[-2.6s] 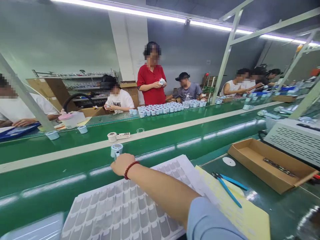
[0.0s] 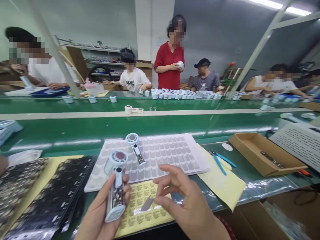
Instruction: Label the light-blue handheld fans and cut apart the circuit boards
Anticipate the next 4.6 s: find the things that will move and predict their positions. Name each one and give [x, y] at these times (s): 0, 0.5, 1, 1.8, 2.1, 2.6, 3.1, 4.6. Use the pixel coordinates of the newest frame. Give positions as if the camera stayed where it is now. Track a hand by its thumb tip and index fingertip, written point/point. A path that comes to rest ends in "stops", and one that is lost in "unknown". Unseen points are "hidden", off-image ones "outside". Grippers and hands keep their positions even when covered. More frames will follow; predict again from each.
light-blue handheld fan: [117, 185] [111, 189] [110, 187] [112, 185] [113, 184] [113, 184] [115, 186] [136, 186]
grey sticker: [147, 203] [111, 215] [110, 209] [111, 207] [112, 206] [113, 204] [117, 205] hidden
left hand: [118, 180]/[122, 171] [118, 176]/[121, 174] [116, 175]/[120, 173] [118, 175]/[120, 172] [118, 175]/[119, 172] [118, 173]/[120, 172] [116, 178]/[120, 173] [147, 197]/[141, 180]
right hand: [155, 198]/[156, 168] [120, 215]/[127, 168] [119, 210]/[126, 166] [121, 208]/[126, 167] [121, 206]/[125, 167] [123, 204]/[125, 168] [115, 204]/[133, 157] [172, 194]/[174, 196]

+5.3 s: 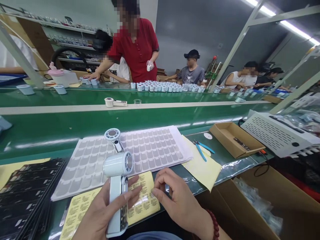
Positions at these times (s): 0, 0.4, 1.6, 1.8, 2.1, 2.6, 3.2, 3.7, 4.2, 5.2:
light-blue handheld fan: [118, 190] [119, 190] [103, 184] [101, 181] [104, 166] [99, 115] [105, 119] stops
light-blue handheld fan: [115, 140] [115, 140] [115, 140] [115, 140] [115, 140] [115, 140] [118, 144] hidden hidden [86, 189]
left hand: [137, 189]/[126, 173] [139, 190]/[127, 176] [104, 170]/[118, 164] [106, 169]/[117, 163] [117, 186]/[116, 161] [100, 125]/[98, 120] [126, 147]/[112, 157] unknown
right hand: [154, 191]/[156, 194] [156, 192]/[158, 196] [115, 205]/[119, 207] [120, 196]/[121, 199] [130, 172]/[133, 177] [168, 132]/[167, 125] [168, 131]/[166, 125] [169, 131]/[168, 122] [167, 128]/[167, 126] [94, 209]/[108, 173]

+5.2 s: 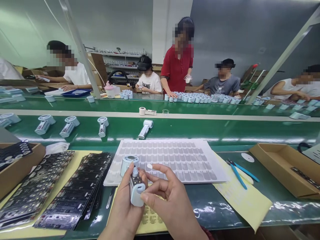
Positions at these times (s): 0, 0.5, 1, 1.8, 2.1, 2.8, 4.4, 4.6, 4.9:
light-blue handheld fan: [134, 180] [133, 179] [149, 186] [157, 188] [157, 176] [156, 163] [152, 125] stops
light-blue handheld fan: [102, 125] [102, 125] [102, 125] [102, 125] [102, 125] [102, 125] hidden [139, 161] [146, 173]
grey sticker: [138, 196] [137, 195] [147, 216] hidden hidden hidden hidden hidden hidden
grey sticker: hidden hidden hidden hidden hidden hidden hidden [195, 149] [149, 197]
left hand: [135, 167]/[139, 168] [135, 168]/[138, 168] [151, 179]/[153, 176] [168, 191]/[161, 179] [150, 165]/[159, 168] [154, 161]/[157, 155] unknown
right hand: [142, 199]/[149, 171] [142, 197]/[148, 171] [177, 173]/[182, 160] [189, 211]/[191, 217] [163, 195]/[167, 198] [167, 176]/[166, 178] [203, 150]/[201, 138] [198, 150]/[202, 138] [154, 195]/[161, 166]

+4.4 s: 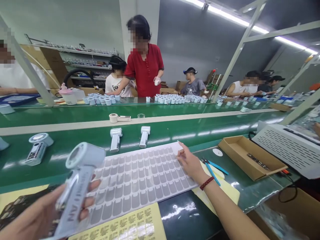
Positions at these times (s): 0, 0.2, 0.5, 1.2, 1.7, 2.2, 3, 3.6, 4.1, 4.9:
light-blue handheld fan: hidden [90, 204] [95, 230] outside outside outside [111, 216] [117, 199] [109, 137] [101, 146]
light-blue handheld fan: [38, 148] [38, 148] [38, 148] [38, 148] [38, 148] [38, 148] [38, 148] [38, 148] [38, 148] [60, 137]
grey sticker: hidden [171, 160] outside outside outside hidden hidden hidden hidden hidden
right hand: [180, 156]/[178, 143] [174, 161]/[177, 145] outside/[127, 199] outside/[115, 202] outside/[130, 184] [153, 204]/[153, 212] [122, 231]/[127, 239] [128, 209]/[131, 215] [184, 162]/[181, 154] [184, 164]/[179, 155]

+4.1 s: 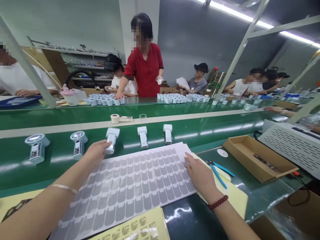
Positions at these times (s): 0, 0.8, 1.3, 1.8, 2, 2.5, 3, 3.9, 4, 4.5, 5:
light-blue handheld fan: [111, 139] [133, 141] stops
light-blue handheld fan: [78, 143] [69, 141] [88, 220] outside outside outside outside [116, 230] [114, 225] [118, 207] [110, 139]
grey sticker: hidden hidden [151, 216] outside outside outside hidden hidden hidden hidden hidden
left hand: [114, 140]/[115, 139] [79, 144]/[85, 144] [98, 200]/[109, 190] [105, 207]/[103, 210] [104, 208]/[104, 209] [103, 210]/[103, 211] [127, 223]/[125, 215] [118, 204]/[126, 197] [117, 201]/[124, 192] [131, 205]/[129, 185] [115, 136]/[115, 136]
right hand: [189, 164]/[185, 155] [189, 165]/[184, 156] [160, 204]/[168, 171] outside/[125, 203] outside/[123, 204] outside/[118, 208] [155, 210]/[156, 202] outside outside [138, 213]/[138, 217] [193, 173]/[190, 164]

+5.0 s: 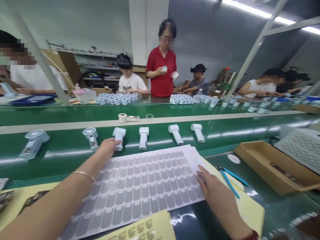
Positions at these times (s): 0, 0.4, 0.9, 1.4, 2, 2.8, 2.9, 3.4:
light-blue handheld fan: [91, 137] [94, 138] [76, 158] [99, 232] outside outside outside outside
grey sticker: hidden hidden [201, 177] outside outside outside hidden hidden
left hand: [122, 134]/[122, 135] [100, 134]/[94, 135] [80, 153]/[95, 152] [110, 201]/[115, 201] [109, 207]/[107, 214] [115, 216]/[119, 219] [122, 219]/[124, 217] [138, 230]/[135, 216]
right hand: [200, 177]/[197, 168] [199, 179]/[195, 168] [205, 177]/[204, 168] outside/[145, 211] outside/[122, 225] [149, 218]/[157, 187] [161, 218]/[162, 208] [166, 235]/outside

